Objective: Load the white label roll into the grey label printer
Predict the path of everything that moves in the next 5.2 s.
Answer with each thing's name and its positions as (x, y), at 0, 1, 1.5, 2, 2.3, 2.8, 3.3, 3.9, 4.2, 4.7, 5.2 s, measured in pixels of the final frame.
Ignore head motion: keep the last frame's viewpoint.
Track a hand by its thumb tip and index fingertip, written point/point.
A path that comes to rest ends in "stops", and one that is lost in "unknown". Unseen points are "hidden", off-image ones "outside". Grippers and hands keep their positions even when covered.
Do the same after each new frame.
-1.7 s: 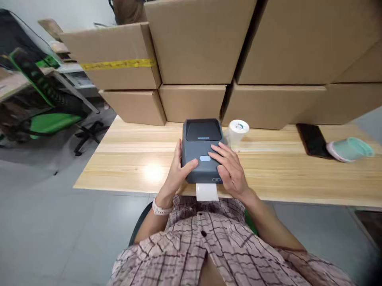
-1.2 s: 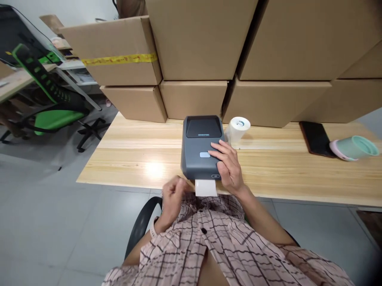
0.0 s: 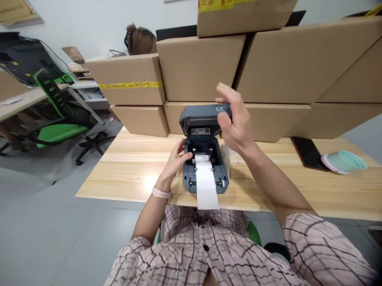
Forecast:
grey label printer: (205, 153) (203, 141) stops
small white label roll: (202, 159) (202, 158) (250, 153) stops
large white label roll: (235, 142) (235, 142) (235, 142) (235, 142) (235, 142) (226, 141) (203, 153) stops
right hand: (220, 115)/(214, 88) (203, 158)/(195, 159) (254, 162)/(241, 161) (251, 158)/(247, 152) (244, 150)/(235, 135) (231, 148)/(216, 134) (198, 164)/(194, 149) (203, 178)/(194, 171) (204, 188)/(196, 182) (202, 199)/(195, 183) (233, 104)/(230, 91)

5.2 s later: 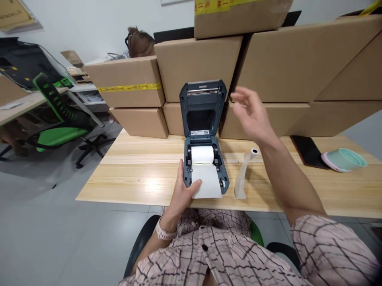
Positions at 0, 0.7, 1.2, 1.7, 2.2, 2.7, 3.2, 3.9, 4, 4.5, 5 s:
grey label printer: (203, 143) (204, 145) (204, 160) (204, 163) (204, 163) (204, 163) (204, 163) (204, 143) stops
large white label roll: (202, 154) (202, 154) (202, 154) (202, 154) (202, 154) (202, 154) (202, 154) (202, 154) (202, 154) (202, 156) (247, 136)
right hand: (231, 105)/(228, 92) (229, 81)/(211, 82) (222, 168)/(210, 165) (215, 176)/(220, 155) (218, 174)/(214, 165) (207, 180)/(204, 173) (228, 186)/(225, 163) (212, 92)/(218, 74) (209, 100)/(219, 76) (202, 164)/(187, 140) (245, 144)/(237, 123)

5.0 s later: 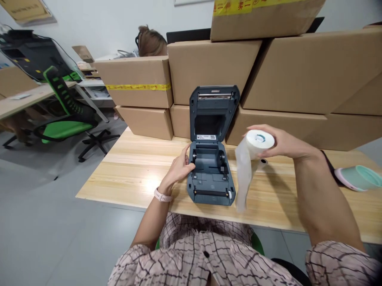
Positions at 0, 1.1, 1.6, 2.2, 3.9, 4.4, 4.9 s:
grey label printer: (211, 148) (211, 148) (211, 148) (211, 148) hidden (211, 171) (210, 171)
small white label roll: (263, 162) (230, 167) (205, 169) (206, 169) (208, 169) hidden hidden
large white label roll: (257, 145) (242, 152) stops
left hand: (193, 166)/(191, 145) (193, 166)/(192, 145) (194, 166)/(192, 145) (198, 165)/(192, 144) (179, 153)/(179, 145) (202, 176)/(188, 155) (190, 194)/(185, 188)
right hand: (255, 154)/(246, 130) (232, 174)/(219, 159) (203, 169)/(196, 160) (210, 190)/(203, 183) unknown

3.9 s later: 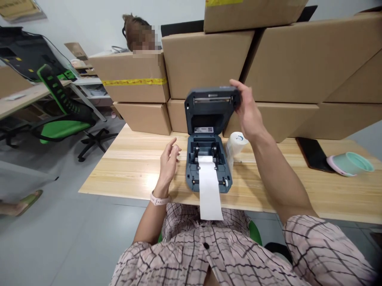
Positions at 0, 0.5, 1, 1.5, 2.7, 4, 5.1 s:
grey label printer: hidden (208, 160) (207, 137) stops
small white label roll: (205, 160) hidden hidden hidden (206, 158) (267, 158) hidden
large white label roll: (237, 144) (237, 144) (237, 144) (237, 144) (237, 144) (237, 144) (209, 150)
left hand: (177, 145)/(177, 138) (200, 166)/(186, 148) (188, 183)/(184, 178) (200, 196)/(197, 211) (199, 155)/(192, 136) (196, 156)/(191, 135) (195, 157)/(190, 134)

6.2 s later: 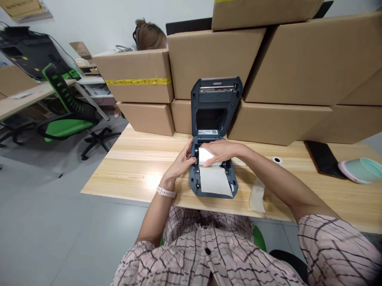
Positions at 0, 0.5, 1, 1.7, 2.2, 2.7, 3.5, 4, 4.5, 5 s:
grey label printer: (213, 139) (213, 139) (213, 139) (213, 139) (213, 139) (212, 148) (212, 163) stops
left hand: (198, 159)/(194, 136) (198, 159)/(196, 138) (198, 159)/(196, 140) (197, 158)/(198, 140) (197, 158)/(198, 141) (179, 149)/(178, 140) (203, 173)/(183, 152) (203, 175)/(188, 153) (207, 200)/(210, 208) (207, 197)/(211, 205)
right hand: (202, 167)/(202, 152) (213, 196)/(201, 180) (206, 205)/(199, 181) (206, 207)/(199, 180) (245, 122)/(244, 94) unknown

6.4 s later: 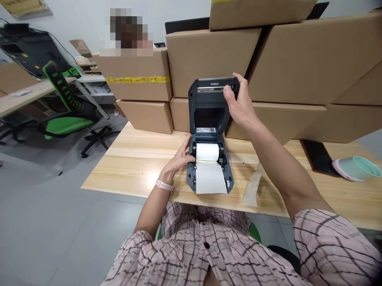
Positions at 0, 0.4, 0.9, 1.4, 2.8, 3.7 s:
small white label roll: (267, 161) (267, 161) (267, 161) (267, 161) (203, 159) (206, 161)
large white label roll: (207, 152) (206, 152) (217, 151) (244, 143) (238, 145) (238, 145)
right hand: (225, 89)/(232, 71) (205, 155)/(197, 131) (219, 163)/(198, 133) (243, 151)/(238, 134) (201, 169)/(195, 154) (200, 186)/(196, 178)

